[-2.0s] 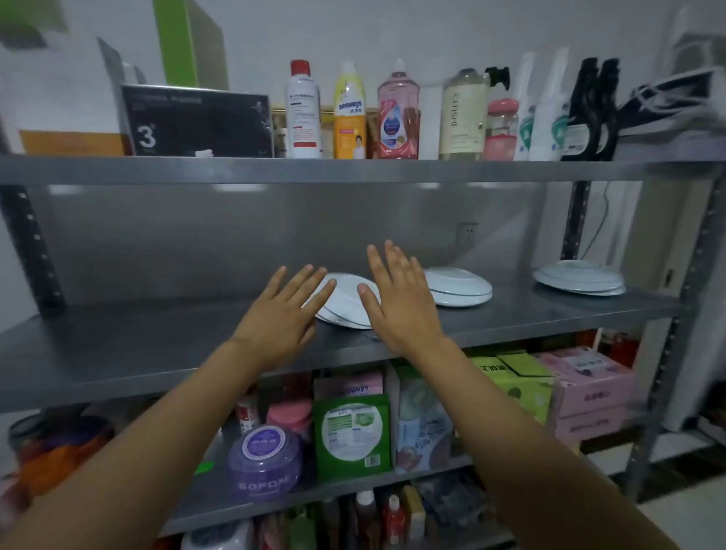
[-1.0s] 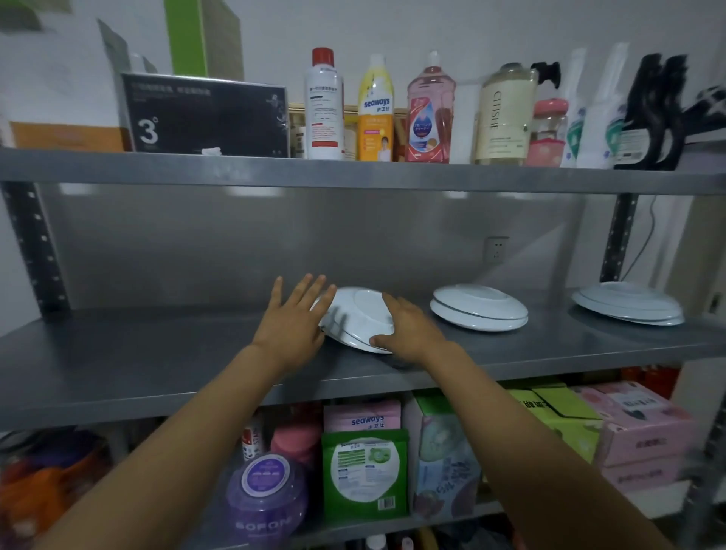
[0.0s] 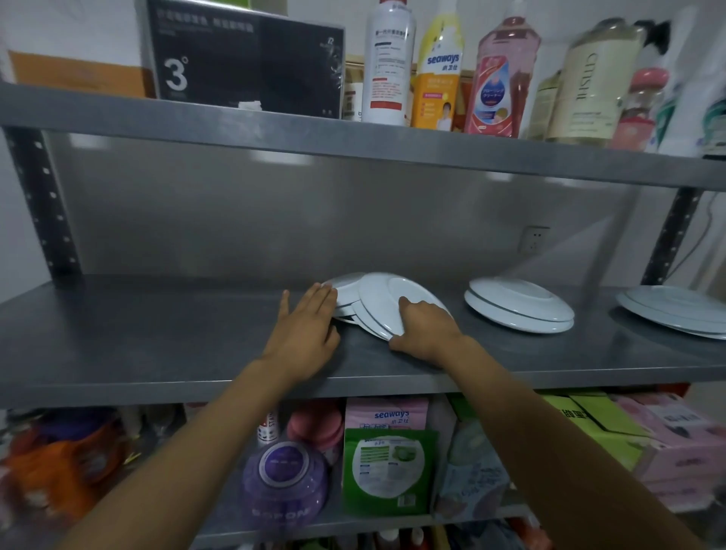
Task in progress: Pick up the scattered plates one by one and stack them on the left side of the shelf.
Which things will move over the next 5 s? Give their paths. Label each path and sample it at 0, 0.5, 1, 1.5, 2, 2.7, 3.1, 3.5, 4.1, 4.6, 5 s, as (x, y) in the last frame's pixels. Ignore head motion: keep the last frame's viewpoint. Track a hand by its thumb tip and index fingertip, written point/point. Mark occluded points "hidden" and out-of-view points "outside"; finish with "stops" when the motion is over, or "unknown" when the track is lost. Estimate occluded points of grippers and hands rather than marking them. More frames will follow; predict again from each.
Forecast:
large round white plate: (404, 306) (447, 271) (375, 240) (193, 277) (66, 306) (94, 310) (103, 316) stops
small round white plate: (345, 289) (345, 289) (345, 289) (345, 289) (345, 289) (345, 289) (345, 289) (333, 292) (328, 294) (283, 264) (259, 264)
left hand: (332, 324)/(333, 284) (359, 325)/(362, 288) (378, 306)/(382, 278) (178, 333)/(199, 322) (50, 369)/(75, 358) (98, 350)/(113, 342) (238, 323)/(242, 292) (262, 313)/(267, 293) (244, 308)/(246, 298) (208, 306)/(220, 286) (226, 309)/(232, 290)
right hand: (396, 337)/(408, 320) (472, 331)/(469, 301) (413, 263)/(404, 257) (237, 269)/(244, 284) (195, 307)/(199, 312) (277, 318)/(278, 326) (343, 305)/(334, 289) (340, 310)/(331, 275) (336, 305)/(323, 298) (317, 299)/(306, 263) (309, 279)/(302, 275)

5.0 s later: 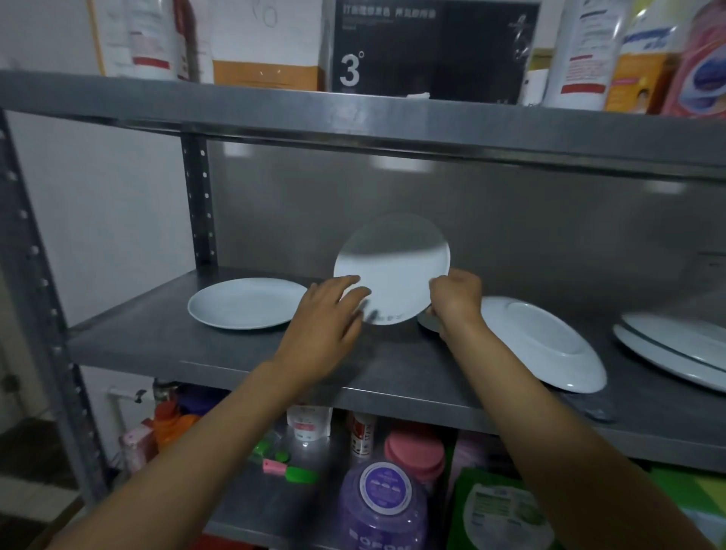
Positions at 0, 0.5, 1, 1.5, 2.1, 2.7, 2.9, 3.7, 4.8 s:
small round white plate: (392, 269) (387, 306) (381, 337) (378, 338) stops
large oval white plate with lettering: (541, 342) (541, 342) (541, 342) (539, 343) (559, 343) (539, 276) (453, 274) (261, 283) (231, 306)
left hand: (359, 312)/(364, 294) (371, 338)/(363, 345) (365, 364)/(355, 369) (369, 365)/(364, 365) (406, 359)/(411, 338) (440, 349)/(450, 321) (432, 343)/(436, 298) (251, 309)/(247, 315) (332, 315)/(322, 291)
right hand: (442, 290)/(438, 285) (423, 319)/(421, 318) (487, 327)/(478, 324) (504, 364)/(523, 350) (567, 365)/(568, 351) (588, 302)/(573, 284) (517, 285)/(493, 277) (315, 261)/(319, 283) (399, 301)/(390, 291)

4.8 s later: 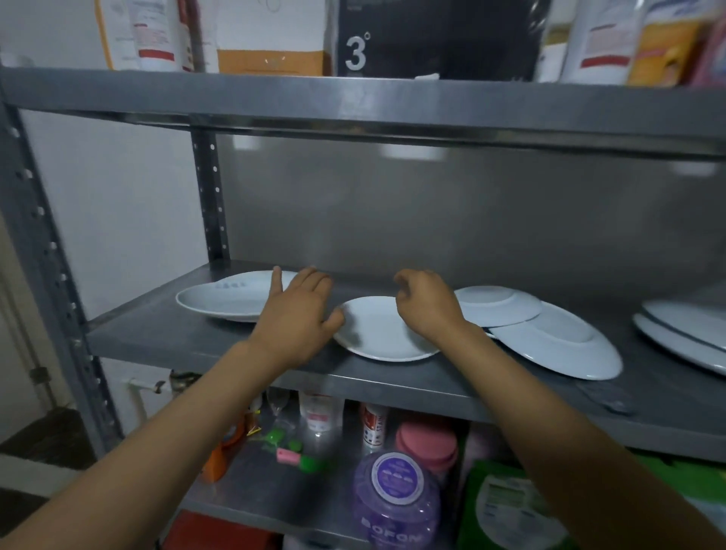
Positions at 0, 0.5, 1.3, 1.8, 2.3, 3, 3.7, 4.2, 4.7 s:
small oval white plate with lettering: (492, 305) (487, 305) (475, 280) (438, 247) (422, 292) (389, 330) stops
round white plate: (556, 339) (556, 339) (556, 339) (556, 339) (556, 339) (556, 339) (556, 339) (555, 345) (581, 292)
left hand: (341, 306)/(331, 282) (418, 321)/(414, 295) (400, 326)/(394, 312) (408, 326)/(408, 295) (405, 329)/(393, 327) (375, 359)/(366, 353) (444, 364)/(444, 334) (465, 338)/(468, 322) (491, 339)/(502, 330)
right hand: (410, 292)/(400, 282) (481, 334)/(471, 310) (507, 302)/(489, 283) (486, 267)/(470, 247) (459, 315)/(460, 303) (455, 334)/(454, 361) (526, 372)/(554, 340) (518, 364)/(535, 321) (605, 338)/(598, 299)

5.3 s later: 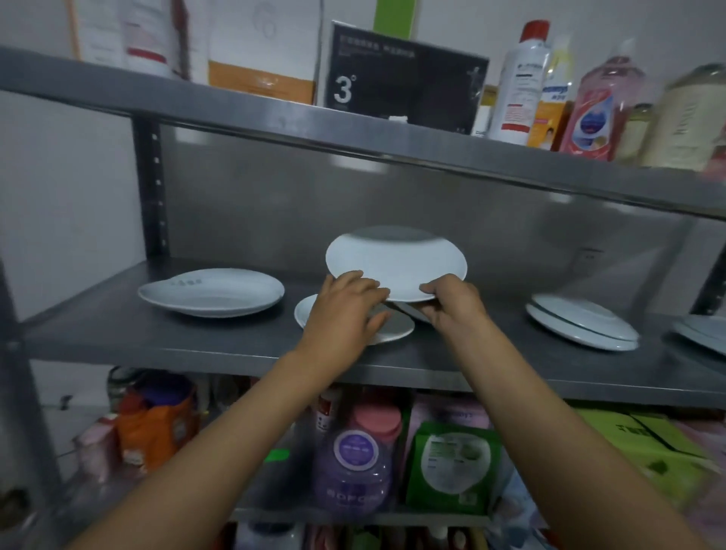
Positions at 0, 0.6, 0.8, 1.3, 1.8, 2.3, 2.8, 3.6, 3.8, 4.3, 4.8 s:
round white plate: (396, 263) (268, 252) (254, 264) (250, 276) stops
small round white plate: (415, 311) (415, 311) (415, 311) (415, 311) (415, 311) (430, 303) (435, 305) (390, 262) (369, 280) (354, 300) (351, 305)
left hand: (385, 315)/(384, 297) (243, 283)/(255, 280) (248, 278)/(257, 278) (255, 285)/(261, 282) (284, 282)/(281, 288) (387, 301)/(385, 293) (381, 292)/(380, 286) (352, 281)/(360, 285) (326, 301)/(337, 306) (313, 321)/(329, 322) (317, 317)/(330, 313)
right hand: (420, 293)/(426, 280) (330, 236)/(326, 244) (323, 236)/(323, 242) (328, 249)/(328, 256) (374, 269)/(371, 271) (458, 327)/(449, 305) (451, 332)/(442, 329) (415, 278)/(411, 273) (408, 293)/(396, 284) (432, 307)/(413, 291) (450, 325)/(433, 307)

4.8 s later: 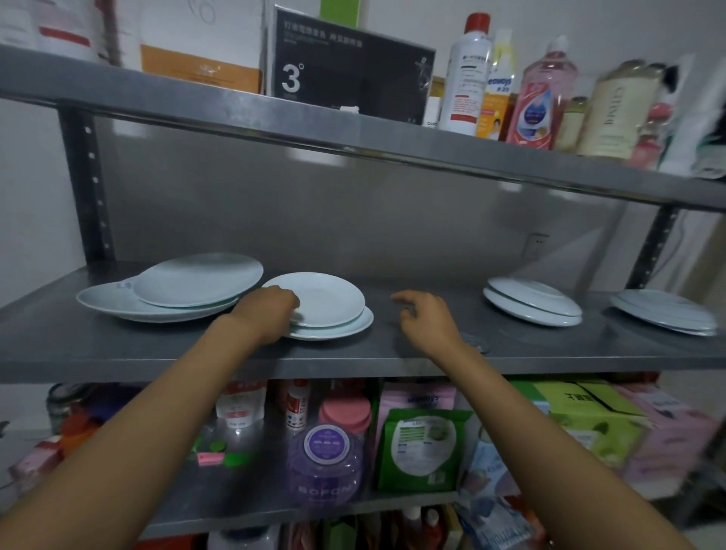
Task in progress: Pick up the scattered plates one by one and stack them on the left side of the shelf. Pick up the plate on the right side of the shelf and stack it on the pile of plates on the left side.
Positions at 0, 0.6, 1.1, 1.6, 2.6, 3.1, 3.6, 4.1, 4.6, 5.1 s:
oval white plate with lettering: (535, 296) (535, 296) (535, 296) (535, 296) (451, 234) (360, 227) (244, 240) (183, 277) (180, 284) (195, 281)
left hand: (277, 313)/(292, 308) (446, 313)/(446, 288) (510, 301)/(500, 282) (514, 294)/(498, 283) (464, 275)/(453, 253) (383, 275)/(376, 258) (266, 263)/(262, 259) (202, 285)/(196, 280) (212, 301)/(202, 292) (368, 277)/(364, 256)
right hand: (410, 313)/(394, 296) (490, 332)/(479, 312) (530, 308)/(537, 286) (525, 306)/(526, 288) (490, 252)/(480, 222) (389, 249)/(387, 234) (304, 234)/(301, 252) (300, 249)/(297, 259) (308, 256)/(305, 255) (398, 269)/(391, 254)

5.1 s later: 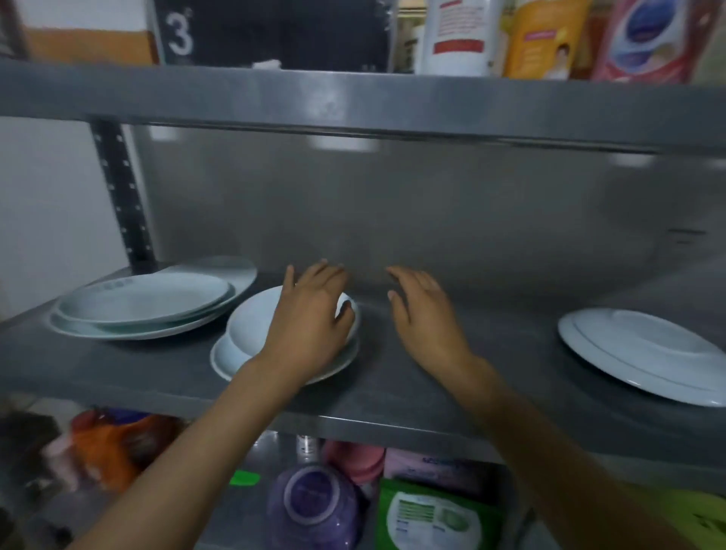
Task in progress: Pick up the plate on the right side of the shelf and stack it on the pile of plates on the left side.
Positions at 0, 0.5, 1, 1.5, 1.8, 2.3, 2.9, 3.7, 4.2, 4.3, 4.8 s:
oval white plate with lettering: (649, 349) (649, 349) (647, 353) (655, 358) (653, 356) (624, 342) (604, 312) (473, 251) (318, 283) (297, 302) (284, 341)
left hand: (343, 304)/(345, 274) (542, 354)/(546, 322) (597, 375)/(598, 350) (597, 368)/(602, 344) (582, 368)/(579, 344) (550, 363)/(549, 344) (528, 347)/(525, 327) (467, 317)/(465, 294) (322, 321)/(313, 317) (300, 335)/(289, 328) (277, 376)/(276, 365)
right hand: (394, 293)/(391, 270) (624, 350)/(643, 327) (635, 395)/(659, 369) (631, 403)/(652, 373) (650, 403)/(647, 363) (645, 399)/(639, 367) (619, 321)/(607, 307) (514, 279)/(515, 264) (394, 277)/(382, 293) (385, 284)/(380, 283) (376, 314)/(382, 298)

